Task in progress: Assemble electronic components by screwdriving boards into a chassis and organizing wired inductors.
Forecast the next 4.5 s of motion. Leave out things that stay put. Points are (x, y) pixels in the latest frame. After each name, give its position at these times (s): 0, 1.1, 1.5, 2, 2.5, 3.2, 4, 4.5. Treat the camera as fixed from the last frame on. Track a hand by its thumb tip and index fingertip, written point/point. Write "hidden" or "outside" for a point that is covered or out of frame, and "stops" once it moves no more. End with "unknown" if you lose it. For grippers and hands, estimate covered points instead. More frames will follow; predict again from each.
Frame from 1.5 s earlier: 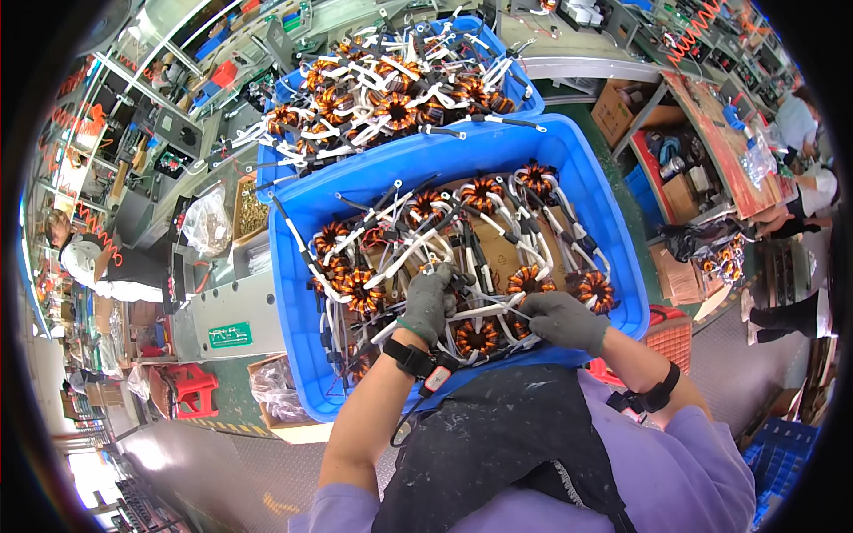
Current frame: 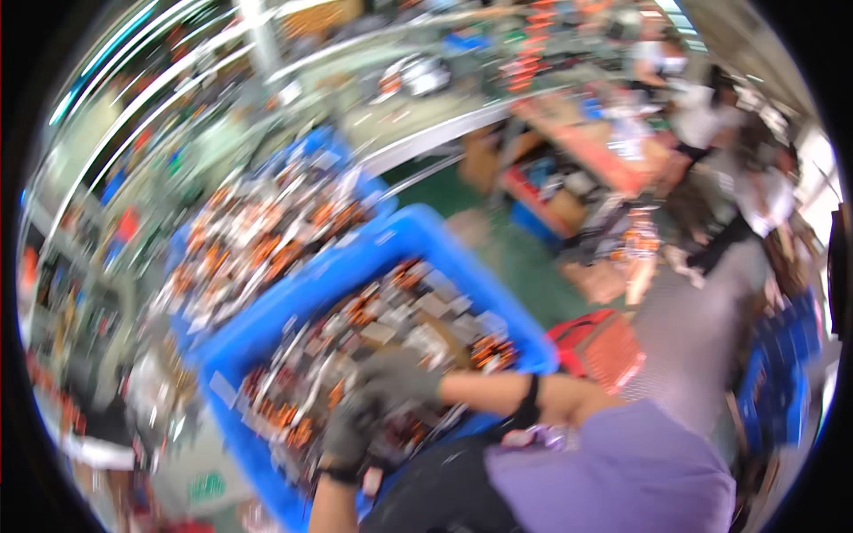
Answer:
left hand: (375, 409)/(380, 399) (366, 417)/(377, 404) (365, 419)/(375, 405) (364, 418)/(374, 397) (373, 418)/(387, 408) (380, 407)/(386, 403) (371, 447)/(373, 436) (354, 354)/(353, 351)
right hand: (368, 391)/(364, 382) (366, 386)/(360, 379) (367, 385)/(361, 380) (372, 391)/(363, 388) (366, 381)/(359, 376) (376, 368)/(365, 362) (377, 457)/(371, 446) (426, 373)/(420, 363)

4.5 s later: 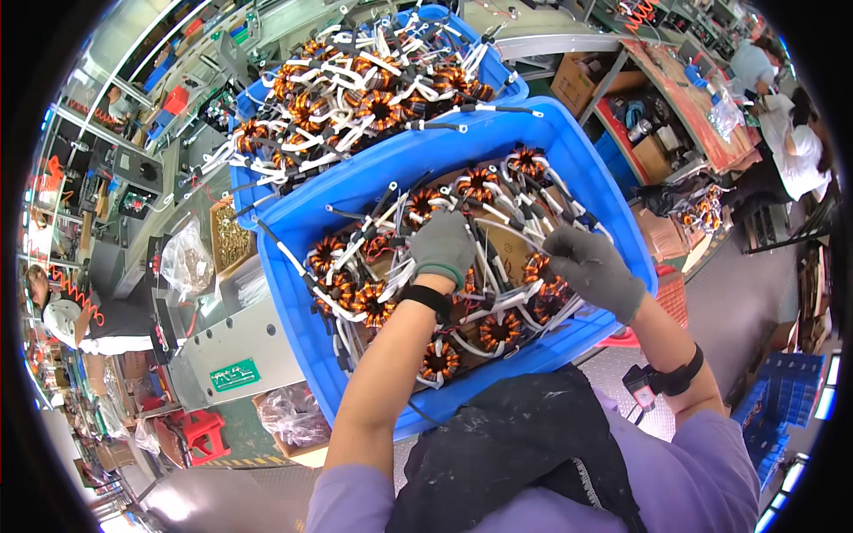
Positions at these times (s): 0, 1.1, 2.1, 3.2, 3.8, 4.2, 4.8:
thin translucent sleeve tube: (509, 229) (490, 271) (477, 256) (474, 261) (481, 248) hidden hidden
left hand: (460, 232)/(457, 229) (463, 235)/(451, 247) (468, 243)/(467, 231) (472, 245)/(473, 244) (485, 255)/(472, 238) (473, 232)/(461, 209) (474, 269)/(473, 250)
right hand: (553, 264)/(548, 253) (523, 292)/(515, 297) (501, 275)/(494, 265) (484, 240)/(478, 237) (509, 221)/(509, 215) (491, 212)/(483, 195) (505, 257)/(500, 258)

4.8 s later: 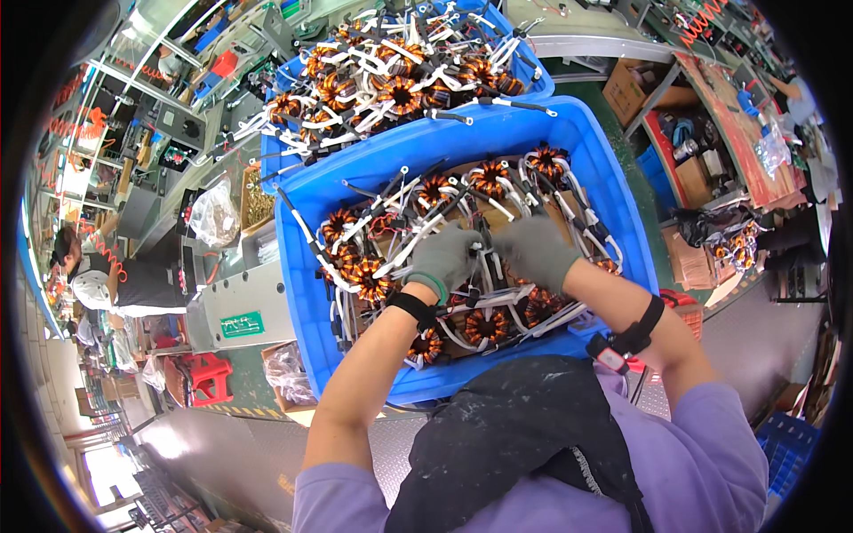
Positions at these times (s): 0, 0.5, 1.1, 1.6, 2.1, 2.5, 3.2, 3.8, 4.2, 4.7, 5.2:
copper toroidal inductor with white leads: (543, 272) (546, 275) (532, 264) (594, 203) (570, 199) stops
copper toroidal inductor with white leads: (369, 278) (369, 278) (369, 278) (369, 278) (376, 279) (381, 274) (433, 274) (420, 225) stops
copper toroidal inductor with white leads: (343, 263) (343, 263) (343, 263) (343, 263) (343, 263) (343, 263) (343, 263) (343, 265) (277, 268) (449, 317) (449, 317)
thin translucent sleeve tube: hidden hidden hidden (598, 108) (465, 216) (486, 105) (541, 117) (573, 104) (675, 97) (634, 134) (467, 282)
left hand: (474, 261)/(478, 243) (484, 186)/(489, 175) (452, 208)/(453, 208) (352, 232)/(361, 232) (370, 264)/(359, 252) (388, 295)/(374, 249) (430, 286)/(423, 254) (344, 351)/(359, 344) (184, 251)/(194, 242) (481, 208)/(489, 216) (434, 224)/(442, 222)
right hand: (506, 254)/(501, 256) (503, 176)/(505, 163) (539, 233)/(542, 233) (608, 162)/(609, 165) (500, 217)/(502, 212) (510, 148)/(505, 159) (560, 161)/(552, 170) (587, 154)/(578, 162) (666, 157)/(654, 156) (630, 205)/(626, 193) (508, 333)/(497, 316)

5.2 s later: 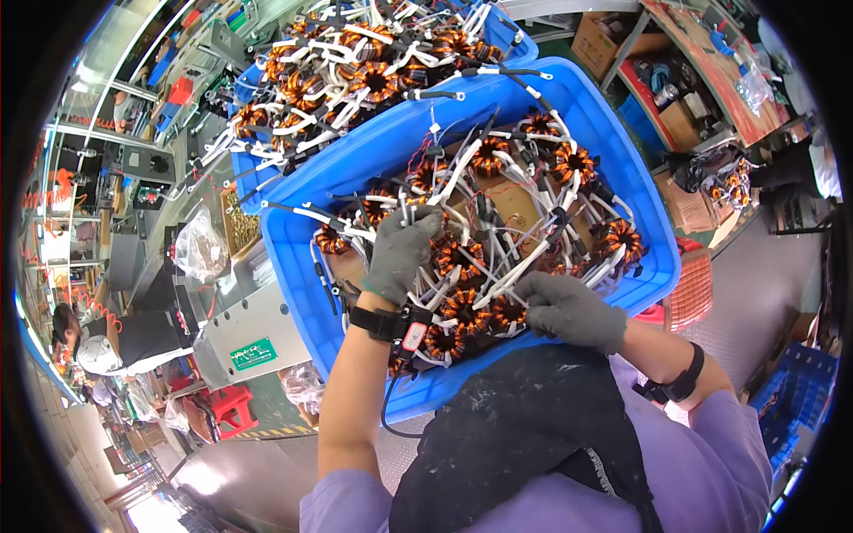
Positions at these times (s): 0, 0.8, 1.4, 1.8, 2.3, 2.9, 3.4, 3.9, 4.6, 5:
copper toroidal inductor with white leads: (460, 259) (460, 259) (460, 259) (460, 259) (467, 267) (475, 277) (487, 258) (503, 232) (495, 222) (495, 222)
thin translucent sleeve tube: (482, 270) (523, 276) (498, 275) (504, 239) (499, 222) hidden hidden hidden (588, 74) (588, 74)
left hand: (436, 214)/(443, 211) (497, 241)/(496, 235) (490, 228)/(491, 228) (485, 230)/(493, 230) (483, 231)/(495, 238) (505, 242)/(504, 221) (499, 249)/(501, 239) (407, 263)/(422, 258) (513, 341)/(515, 324) (407, 307)/(399, 302)
right hand: (536, 317)/(520, 301) (556, 327)/(547, 313) (519, 312)/(513, 297) (529, 251)/(524, 239) (514, 223)/(510, 212) (508, 234)/(510, 232) (528, 225)/(530, 225) (553, 127)/(546, 73) (520, 330)/(514, 322) (500, 290)/(489, 289)

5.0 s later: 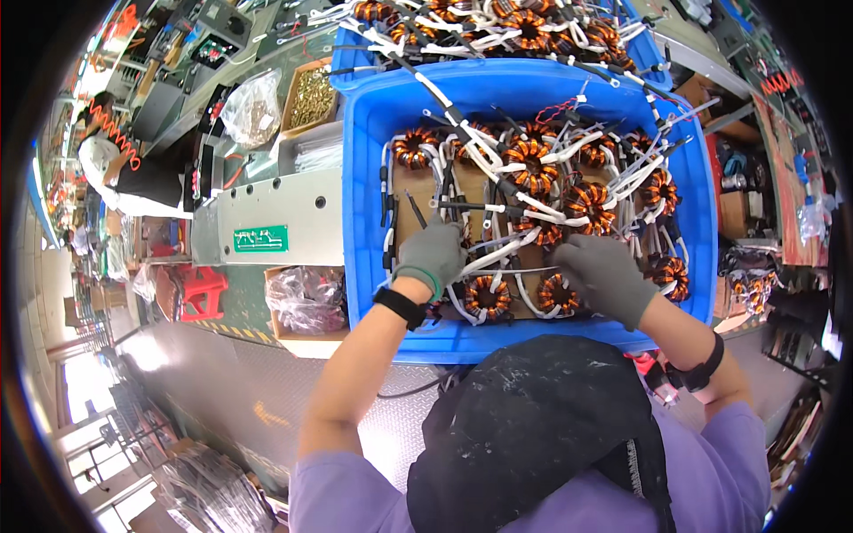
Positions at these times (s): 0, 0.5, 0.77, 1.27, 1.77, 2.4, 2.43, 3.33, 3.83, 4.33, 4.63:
thin translucent sleeve tube: hidden (480, 239) (497, 234) (510, 208) (533, 226) (518, 211) (519, 211) (496, 218) hidden hidden hidden
left hand: (464, 249)/(455, 241) (485, 239)/(493, 237) (520, 237)/(514, 219) (497, 209)/(496, 203) (462, 181)/(482, 194) (455, 185)/(482, 201) (455, 185)/(482, 201) (472, 217)/(482, 221) (459, 244)/(465, 223) (467, 238)/(469, 218) (462, 225)/(471, 217)
right hand: (571, 270)/(562, 264) (535, 271)/(530, 272) (537, 273)/(526, 264) (554, 238)/(547, 230) (595, 248)/(584, 244) (589, 245)/(577, 241) (589, 245)/(577, 241) (555, 246)/(538, 236) (519, 240)/(497, 216) (504, 245)/(483, 200) (521, 235)/(494, 167)

